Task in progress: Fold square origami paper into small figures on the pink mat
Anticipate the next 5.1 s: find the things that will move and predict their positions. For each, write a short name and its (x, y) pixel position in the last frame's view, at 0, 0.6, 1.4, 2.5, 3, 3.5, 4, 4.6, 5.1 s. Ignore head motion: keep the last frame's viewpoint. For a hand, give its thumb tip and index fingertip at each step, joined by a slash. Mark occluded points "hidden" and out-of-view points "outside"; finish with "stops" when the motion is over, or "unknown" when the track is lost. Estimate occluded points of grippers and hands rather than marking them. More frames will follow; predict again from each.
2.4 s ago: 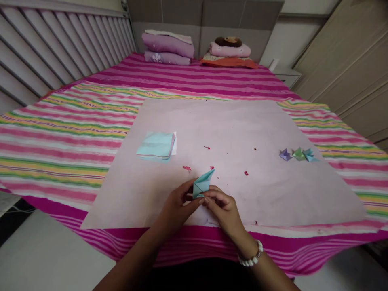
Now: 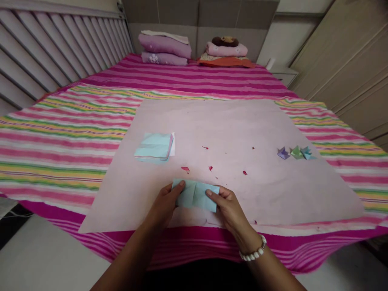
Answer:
light blue folded origami paper: (195, 195) (200, 196) (202, 191) (199, 196) (198, 194) (201, 202) (196, 206) (203, 203) (199, 200)
left hand: (187, 181)/(188, 190) (197, 208)/(182, 166) (187, 201)/(183, 186) (193, 186)/(191, 175) (197, 191)/(198, 190) (198, 199)/(202, 193) (197, 194)/(202, 192) (196, 208)/(201, 201) (198, 199)/(192, 196)
right hand: (208, 190)/(206, 193) (208, 189)/(209, 183) (210, 188)/(211, 184) (205, 194)/(205, 181) (205, 193)/(203, 187) (207, 190)/(210, 171) (201, 201)/(200, 193) (203, 195)/(204, 189) (202, 196)/(201, 191)

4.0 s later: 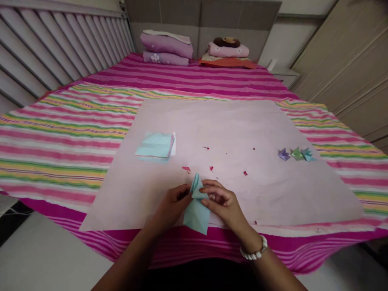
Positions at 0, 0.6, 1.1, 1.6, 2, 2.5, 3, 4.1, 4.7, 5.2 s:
light blue folded origami paper: (197, 205) (204, 203) (200, 200) (200, 202) (199, 202) (205, 188) (207, 187) (206, 188) (201, 191) (200, 193)
left hand: (198, 194)/(202, 191) (197, 207)/(201, 200) (198, 199)/(193, 195) (198, 195)/(199, 192) (196, 194)/(194, 182) (199, 201)/(193, 176) (190, 192)/(190, 186) (189, 186)/(191, 193) (192, 190)/(191, 190) (192, 200)/(197, 192)
right hand: (202, 200)/(201, 193) (204, 194)/(205, 189) (203, 196)/(202, 191) (203, 198)/(204, 179) (203, 193)/(203, 186) (212, 183)/(218, 190) (214, 182)/(219, 189) (213, 184)/(220, 191) (207, 187)/(213, 192) (205, 189)/(209, 189)

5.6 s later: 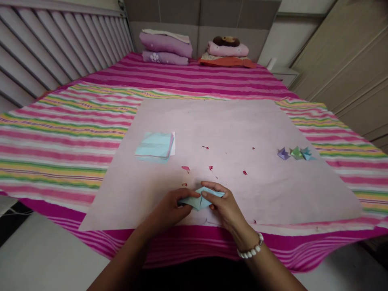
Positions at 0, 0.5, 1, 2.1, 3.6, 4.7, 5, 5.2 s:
light blue folded origami paper: (201, 198) (200, 191) (199, 193) (199, 191) (191, 186) (189, 185) (189, 190) (195, 192)
left hand: (190, 207)/(201, 197) (194, 189)/(195, 192) (197, 192)/(196, 195) (184, 187)/(191, 180) (184, 181)/(183, 184) (186, 182)/(186, 176) (187, 181)/(188, 182) (194, 186)/(197, 187)
right hand: (201, 191)/(201, 184) (204, 189)/(205, 178) (204, 192)/(203, 182) (208, 190)/(206, 184) (205, 200)/(206, 198) (211, 191)/(207, 204) (209, 190)/(209, 192) (200, 193)/(201, 187)

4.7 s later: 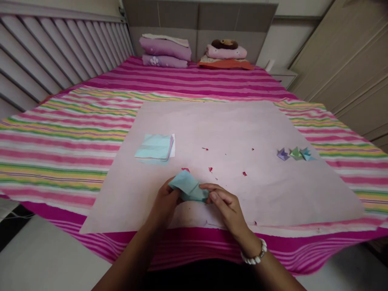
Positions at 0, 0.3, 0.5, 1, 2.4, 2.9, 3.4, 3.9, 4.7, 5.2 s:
light blue folded origami paper: (189, 187) (189, 191) (195, 194) (199, 187) (200, 158) (200, 157) (198, 159) stops
left hand: (186, 184)/(186, 178) (186, 183)/(188, 184) (194, 188)/(197, 189) (200, 189)/(201, 185) (193, 160)/(197, 159) (199, 161)/(197, 153) (197, 162)/(187, 146) (198, 162)/(192, 147) (199, 160)/(196, 158) (198, 159)/(194, 153)
right hand: (211, 192)/(207, 205) (208, 192)/(209, 193) (200, 194)/(201, 189) (202, 183)/(207, 187) (206, 153)/(209, 150) (205, 154)/(205, 152) (202, 156)/(202, 158) (201, 158)/(203, 155) (202, 157)/(201, 158) (199, 161)/(199, 156)

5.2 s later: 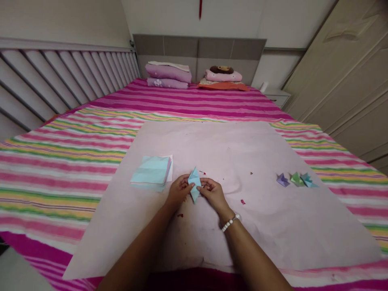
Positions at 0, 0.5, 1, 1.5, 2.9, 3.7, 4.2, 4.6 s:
left hand: (196, 184)/(192, 177) (191, 181)/(191, 178) (193, 180)/(195, 178) (192, 180)/(195, 176) (197, 188)/(197, 179) (197, 188)/(199, 184) (199, 189)/(197, 187) (193, 179)/(191, 183)

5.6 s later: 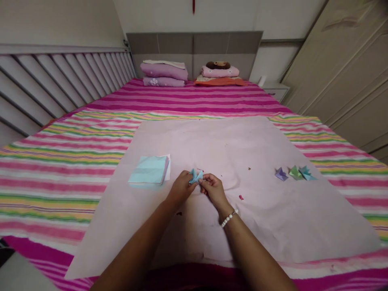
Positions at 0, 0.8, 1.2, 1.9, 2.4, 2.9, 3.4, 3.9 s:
left hand: (195, 183)/(194, 185) (190, 180)/(196, 179) (194, 178)/(196, 179) (189, 179)/(189, 174) (191, 180)/(192, 177) (191, 181)/(189, 172) (190, 183)/(189, 173) (191, 180)/(186, 168)
right hand: (199, 179)/(201, 180) (199, 181)/(201, 176) (204, 175)/(200, 175) (199, 180)/(198, 180) (196, 185)/(197, 175) (196, 185)/(198, 172) stops

